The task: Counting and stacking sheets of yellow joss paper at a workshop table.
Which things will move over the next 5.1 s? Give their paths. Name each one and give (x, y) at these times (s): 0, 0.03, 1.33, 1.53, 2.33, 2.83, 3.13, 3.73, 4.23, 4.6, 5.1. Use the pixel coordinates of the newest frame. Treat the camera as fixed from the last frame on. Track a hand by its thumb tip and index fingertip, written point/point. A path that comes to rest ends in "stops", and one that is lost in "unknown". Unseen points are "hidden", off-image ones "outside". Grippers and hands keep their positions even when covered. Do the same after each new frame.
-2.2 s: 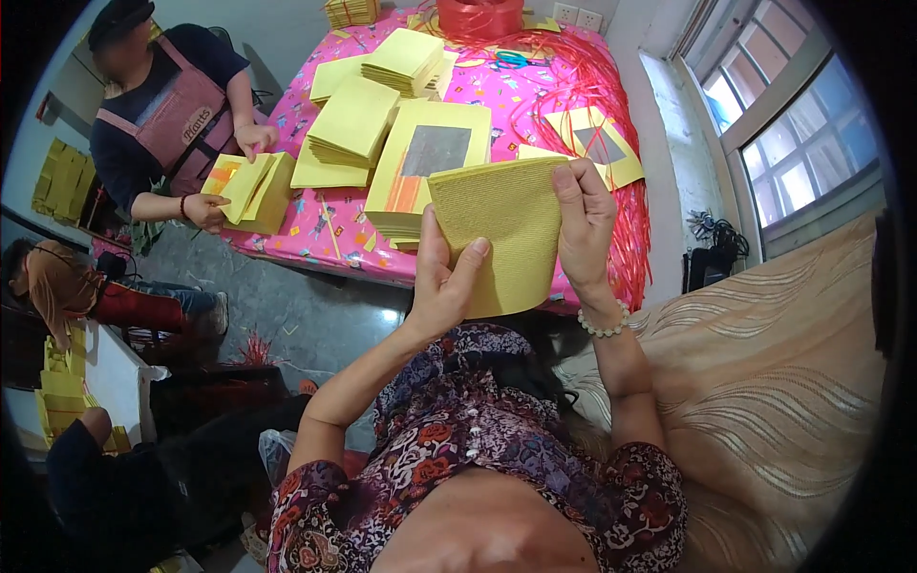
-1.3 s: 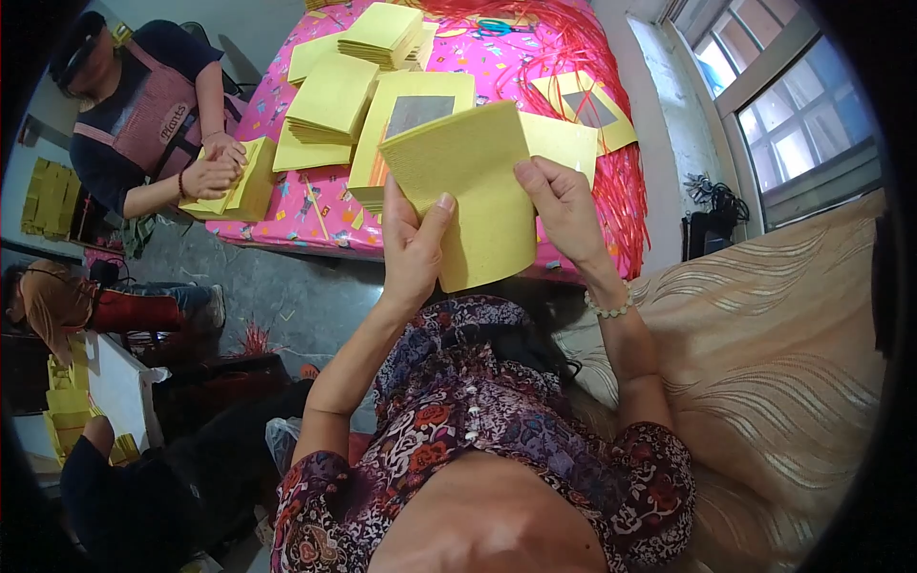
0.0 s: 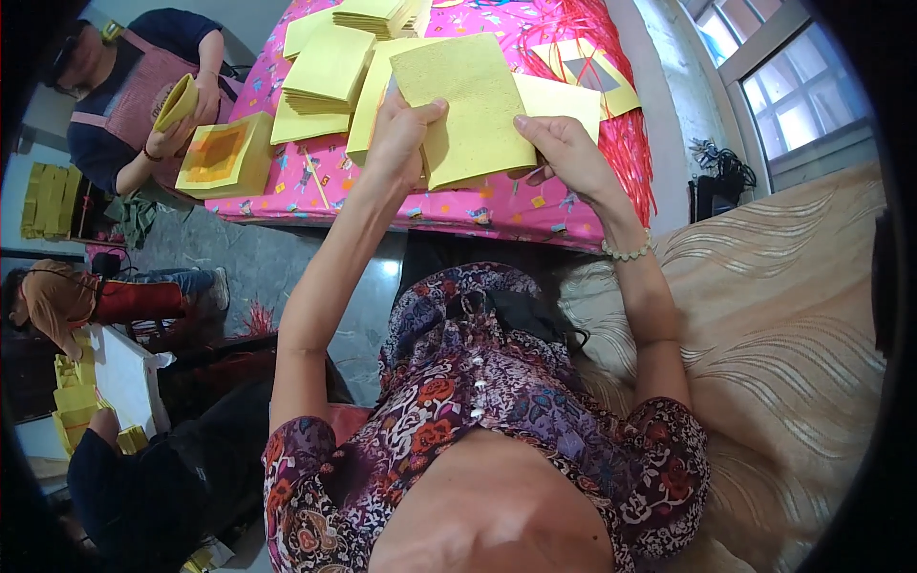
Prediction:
bundle of yellow joss paper: (467, 109) (466, 110) (512, 89) (529, 113) (572, 86) (554, 111) (550, 117) stops
left hand: (445, 94)/(441, 73) (445, 93)/(440, 72) (485, 72)/(481, 50) (504, 95)/(500, 65) (549, 73)/(539, 55) (539, 92)/(535, 82) (534, 100)/(530, 92) (532, 105)/(532, 98) (528, 97)/(525, 80) (551, 148)/(529, 114) (548, 143)/(505, 103)
right hand: (518, 118)/(507, 147) (517, 118)/(506, 146) (562, 93)/(542, 106) (579, 85)/(552, 94) (617, 103)/(613, 107) (592, 132)/(591, 142) (587, 137)/(587, 147) (583, 145)/(585, 155) (581, 146)/(593, 154) (581, 143)/(592, 151) (580, 143)/(586, 148)

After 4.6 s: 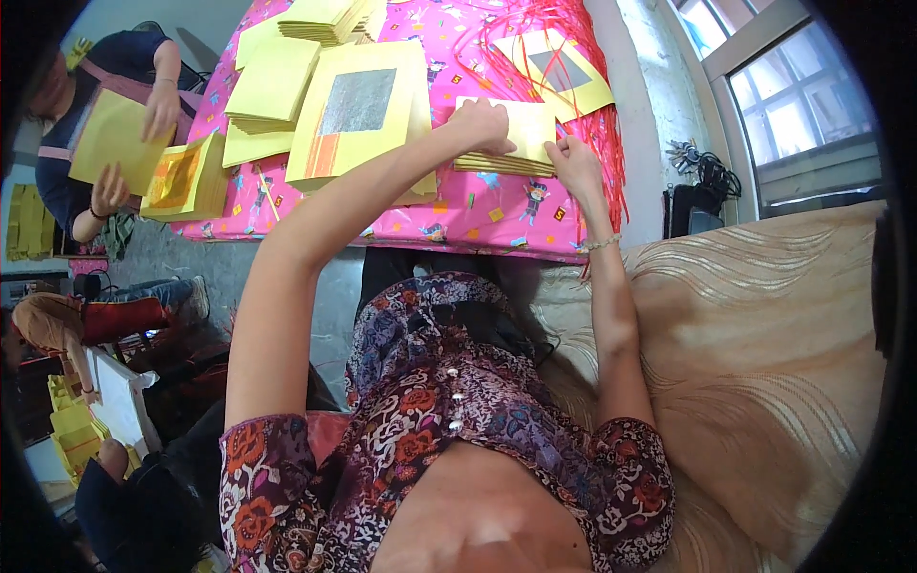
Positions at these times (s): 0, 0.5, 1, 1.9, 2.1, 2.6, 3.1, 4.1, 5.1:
bundle of yellow joss paper: (355, 106) (355, 106) (355, 106) (355, 106) (355, 106) (353, 112) (358, 110) (356, 97) (378, 58)
left hand: (513, 153)/(490, 116) (510, 146)/(464, 105) (510, 146)/(465, 105) (366, 170)/(365, 120) (346, 181)/(348, 135) (344, 169)/(341, 152) (343, 148)/(346, 146) (319, 106)/(321, 106) (332, 63)/(333, 83)
right hand: (546, 145)/(558, 152) (545, 144)/(552, 149) (545, 139)/(554, 150) (490, 122)/(495, 100) (430, 154)/(435, 122) (393, 163)/(410, 151) (392, 144)/(410, 142) (399, 127)/(409, 109) (418, 82)/(433, 90)

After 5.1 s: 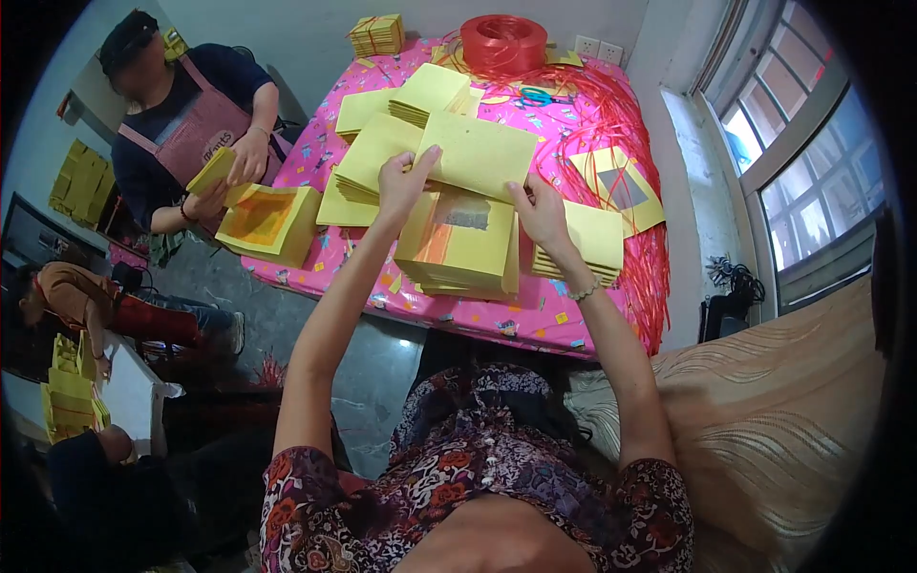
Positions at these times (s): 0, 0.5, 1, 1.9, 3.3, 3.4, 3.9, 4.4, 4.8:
bundle of yellow joss paper: (477, 155) (476, 150) (490, 189) (503, 319) (540, 282) (547, 270) (563, 250) (570, 242) (562, 261)
left hand: (436, 150)/(432, 167) (441, 143)/(443, 152) (440, 219)/(436, 197) (489, 309)/(489, 276) (533, 255)/(538, 239) (541, 238)/(547, 230) (550, 222)/(545, 226) (561, 214)/(552, 202) (544, 235)/(535, 218)
right hand: (509, 184)/(518, 192) (509, 181)/(514, 188) (547, 219)/(546, 202) (542, 321)/(557, 309) (573, 261)/(592, 224) (572, 256)/(579, 228) (584, 234)/(571, 222) (587, 231)/(577, 217) (579, 253)/(577, 228)

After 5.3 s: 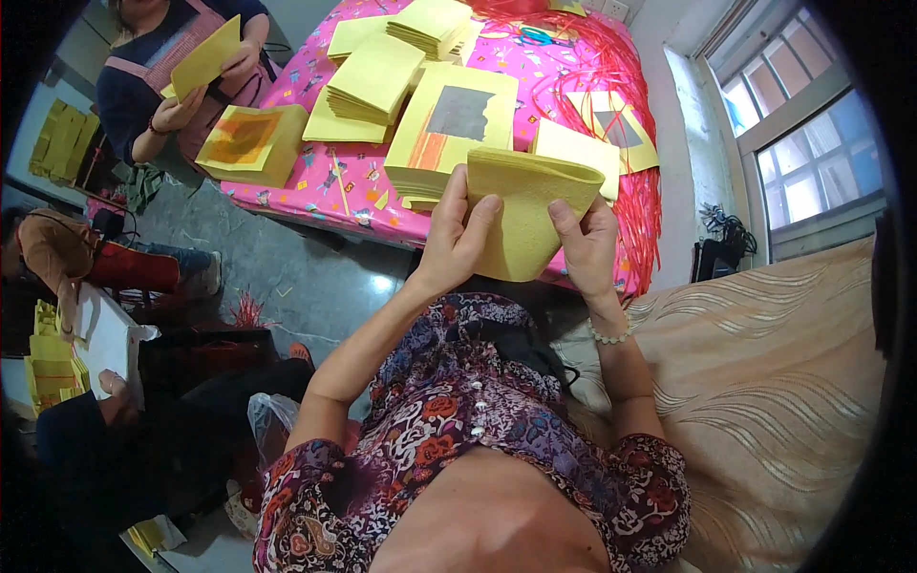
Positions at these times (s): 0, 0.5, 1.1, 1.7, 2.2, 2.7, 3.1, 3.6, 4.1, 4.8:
bundle of yellow joss paper: (524, 212) (507, 227) (508, 228) (519, 183) (529, 159) (536, 152) (538, 150) (534, 171) (533, 183) (543, 220)
left hand: (496, 198)/(498, 177) (475, 207)/(477, 183) (475, 209)/(473, 176) (498, 151)/(499, 135) (512, 125)/(511, 121) (511, 117)/(528, 107) (515, 116)/(530, 115) (513, 137)/(518, 122) (505, 149)/(510, 125) (516, 192)/(520, 172)
right hand: (553, 203)/(550, 177) (546, 202)/(537, 185) (544, 201)/(535, 181) (551, 152)/(533, 146) (563, 134)/(542, 139) (562, 134)/(542, 140) (562, 135)/(547, 140) (562, 182)/(548, 197) (560, 224)/(543, 235) (586, 191)/(572, 187)

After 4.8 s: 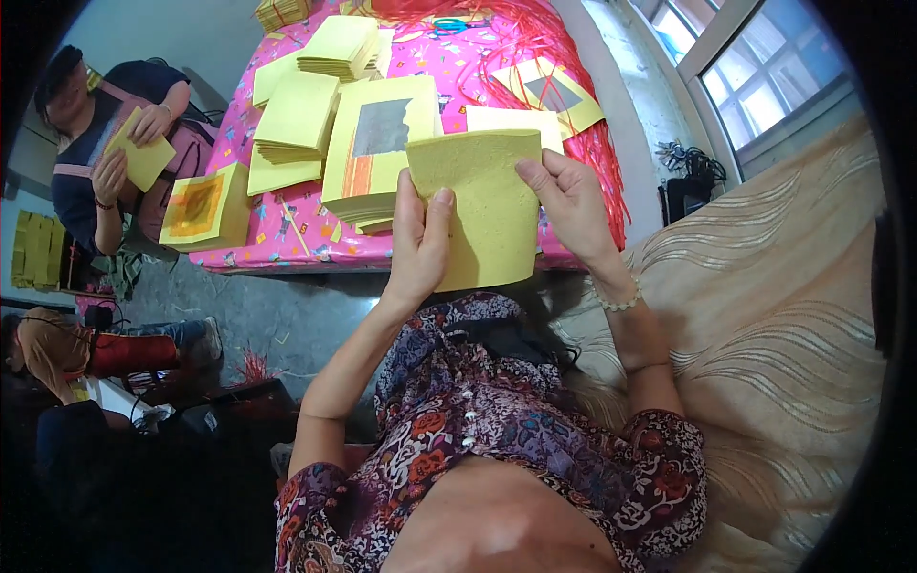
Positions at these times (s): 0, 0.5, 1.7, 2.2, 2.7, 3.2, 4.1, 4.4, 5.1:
bundle of yellow joss paper: (483, 208) (480, 209) (501, 213) (507, 132) (497, 148) (494, 152) (509, 144) (503, 131) (503, 131)
left hand: (447, 189)/(446, 168) (444, 193)/(444, 172) (498, 191)/(497, 177) (479, 109)/(473, 100) (474, 128)/(467, 118) (461, 134)/(458, 115) (487, 161)/(485, 144) (414, 159)/(418, 132) (358, 187)/(356, 182)
right hand: (518, 167)/(506, 166) (524, 169)/(508, 181) (552, 195)/(547, 192) (548, 139)/(552, 148) (537, 153)/(544, 163) (531, 161)/(549, 164) (546, 142)/(565, 149) (511, 127)/(525, 119) (404, 176)/(422, 168)

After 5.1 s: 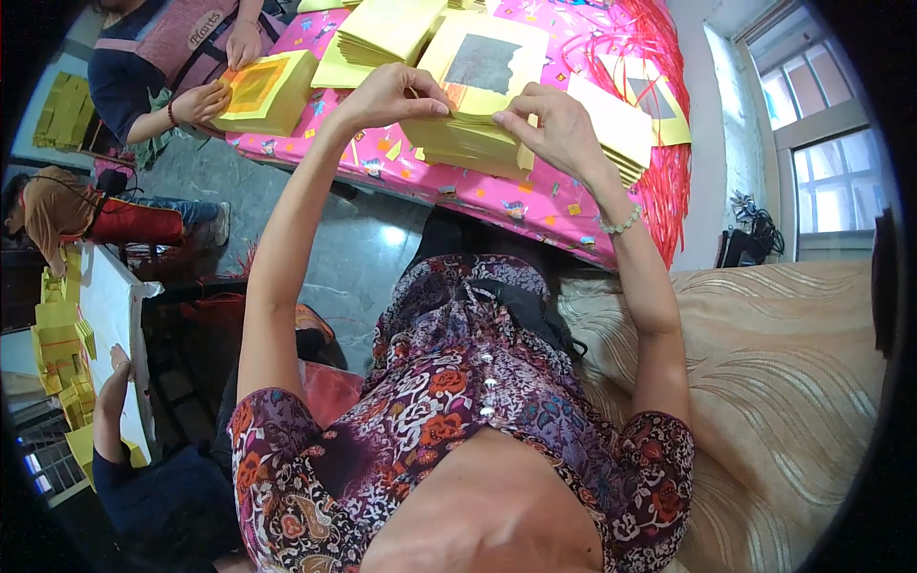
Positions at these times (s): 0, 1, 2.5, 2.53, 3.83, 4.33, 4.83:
bundle of yellow joss paper: (479, 70) (480, 73) (494, 32) (493, 32) (510, 142) (519, 185) (556, 166)
left hand: (445, 112)/(443, 107) (450, 108)/(449, 106) (452, 38)/(435, 49) (452, 38)/(433, 50) (444, 188)/(443, 114) (501, 201)/(504, 150) (521, 173)/(517, 144)
right hand: (500, 118)/(518, 118) (503, 113)/(514, 117) (531, 61)/(535, 71) (530, 61)/(534, 71) (580, 168)/(596, 171) (571, 202)/(587, 200) (565, 185)/(575, 150)

